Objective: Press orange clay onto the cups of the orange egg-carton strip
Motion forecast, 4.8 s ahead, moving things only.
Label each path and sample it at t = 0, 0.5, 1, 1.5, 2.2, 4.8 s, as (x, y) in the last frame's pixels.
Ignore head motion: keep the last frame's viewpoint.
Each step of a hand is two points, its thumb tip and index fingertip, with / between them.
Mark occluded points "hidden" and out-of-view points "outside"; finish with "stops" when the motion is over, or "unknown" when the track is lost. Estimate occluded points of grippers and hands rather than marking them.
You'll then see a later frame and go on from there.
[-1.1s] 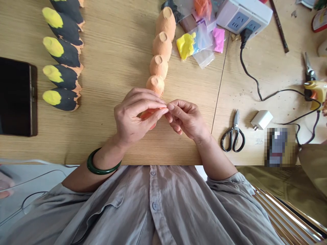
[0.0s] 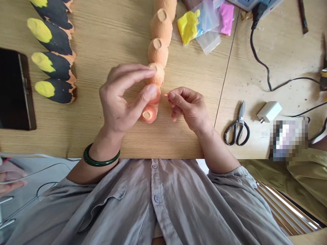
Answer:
orange egg-carton strip: (157, 63) (157, 61) (147, 34) (153, 39) (137, 31) (211, 74)
small piece of orange clay: (166, 95) (164, 97) (162, 99) (163, 102) (154, 100) hidden
left hand: (153, 98)/(157, 72) (161, 104)/(140, 56) (158, 99)/(130, 42) (166, 96)/(135, 43) (149, 88)/(157, 70) unknown
right hand: (162, 86)/(168, 99) (160, 87)/(167, 100) (157, 99)/(163, 105) (161, 104)/(159, 108) (165, 112)/(150, 102) (168, 85)/(177, 105)

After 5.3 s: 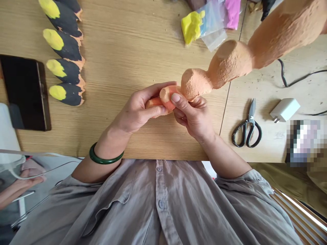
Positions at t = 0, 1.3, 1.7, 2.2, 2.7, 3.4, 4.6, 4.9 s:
orange egg-carton strip: (212, 75) (213, 68) (219, 66) (238, 67) (228, 72) (229, 70) (226, 75) (225, 75)
right hand: (167, 87)/(178, 111) (175, 69)/(192, 98) (183, 62)/(192, 92) (196, 65)/(193, 82) (189, 73)/(191, 91) (190, 65)/(199, 91) (189, 68)/(195, 93) (190, 70)/(191, 89)

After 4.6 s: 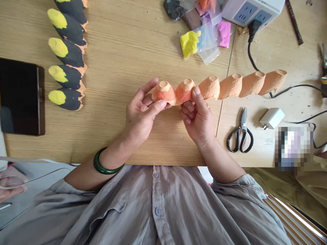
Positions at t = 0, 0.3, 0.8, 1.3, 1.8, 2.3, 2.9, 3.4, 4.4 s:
orange egg-carton strip: (220, 88) (220, 87) (223, 93) (223, 95) (214, 99) (216, 102) (219, 92) (217, 96) (220, 85)
left hand: (165, 102)/(159, 82) (164, 102)/(158, 83) (162, 100)/(155, 85) (164, 100)/(160, 83) (168, 104)/(157, 84) (163, 99)/(157, 82) (171, 106)/(159, 81) (168, 102)/(159, 84) (160, 93)/(166, 87)
right hand: (187, 80)/(193, 101) (188, 81)/(188, 97) (182, 86)/(187, 104) (180, 87)/(183, 100) (174, 90)/(180, 104) (171, 92)/(176, 107) (180, 83)/(187, 105) (178, 88)/(182, 104) (191, 77)/(189, 95)

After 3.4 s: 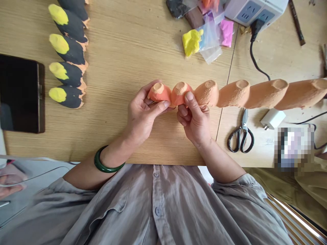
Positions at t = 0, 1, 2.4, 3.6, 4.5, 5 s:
orange egg-carton strip: (220, 95) (223, 85) (218, 99) (199, 50) (192, 46) (195, 53)
left hand: (170, 101)/(161, 83) (163, 91)/(168, 86) (170, 103)/(159, 83) (161, 86)/(159, 82) (161, 89)/(158, 91) (164, 96)/(163, 91)
right hand: (180, 87)/(184, 103) (194, 76)/(191, 94) (178, 88)/(181, 100) (183, 81)/(184, 91) (182, 92)/(175, 94) (179, 95)/(176, 95)

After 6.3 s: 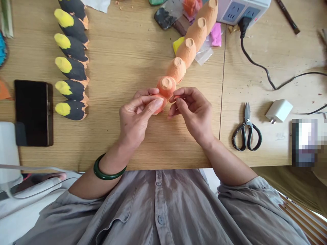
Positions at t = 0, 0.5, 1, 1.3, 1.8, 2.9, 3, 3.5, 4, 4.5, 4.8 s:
orange egg-carton strip: (182, 61) (182, 61) (186, 62) (185, 59) (185, 56) (182, 54) (182, 54) (185, 57) (201, 56) stops
small piece of orange clay: (176, 98) (173, 101) (172, 99) (172, 98) (166, 106) hidden hidden hidden hidden hidden hidden
left hand: (164, 99)/(159, 102) (161, 96)/(159, 101) (164, 101)/(163, 103) (164, 103)/(161, 98) (160, 99)/(157, 92) (152, 93)/(150, 89) (152, 93)/(151, 90) (168, 104)/(162, 91) (171, 107)/(169, 92) (165, 103)/(168, 94) (172, 109)/(169, 95)
right hand: (168, 93)/(175, 96) (167, 92)/(172, 99) (164, 102)/(163, 103) (167, 95)/(171, 100) (165, 109)/(164, 111) (172, 108)/(161, 103) (182, 95)/(171, 99) (169, 90)/(170, 104) (173, 92)/(181, 106) (172, 91)/(180, 107) (171, 93)/(178, 107)

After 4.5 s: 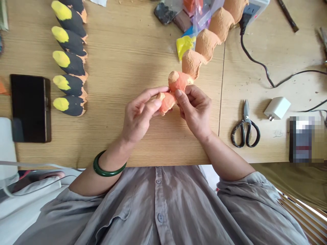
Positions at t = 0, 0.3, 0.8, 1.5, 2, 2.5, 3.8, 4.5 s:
orange egg-carton strip: (200, 54) (200, 53) (197, 46) (195, 48) (158, 65) (159, 68) stops
left hand: (165, 97)/(168, 89) (172, 104)/(169, 90) (163, 86)/(169, 94) (160, 87)/(168, 89) (161, 90)/(153, 76) (162, 93)/(156, 89) (145, 85)/(147, 82) (142, 79)/(137, 82)
right hand: (172, 86)/(180, 103) (170, 87)/(177, 103) (174, 85)/(174, 96) (175, 85)/(177, 100) (158, 99)/(162, 105) (177, 92)/(176, 85) (172, 90)/(169, 95) (175, 85)/(172, 90)

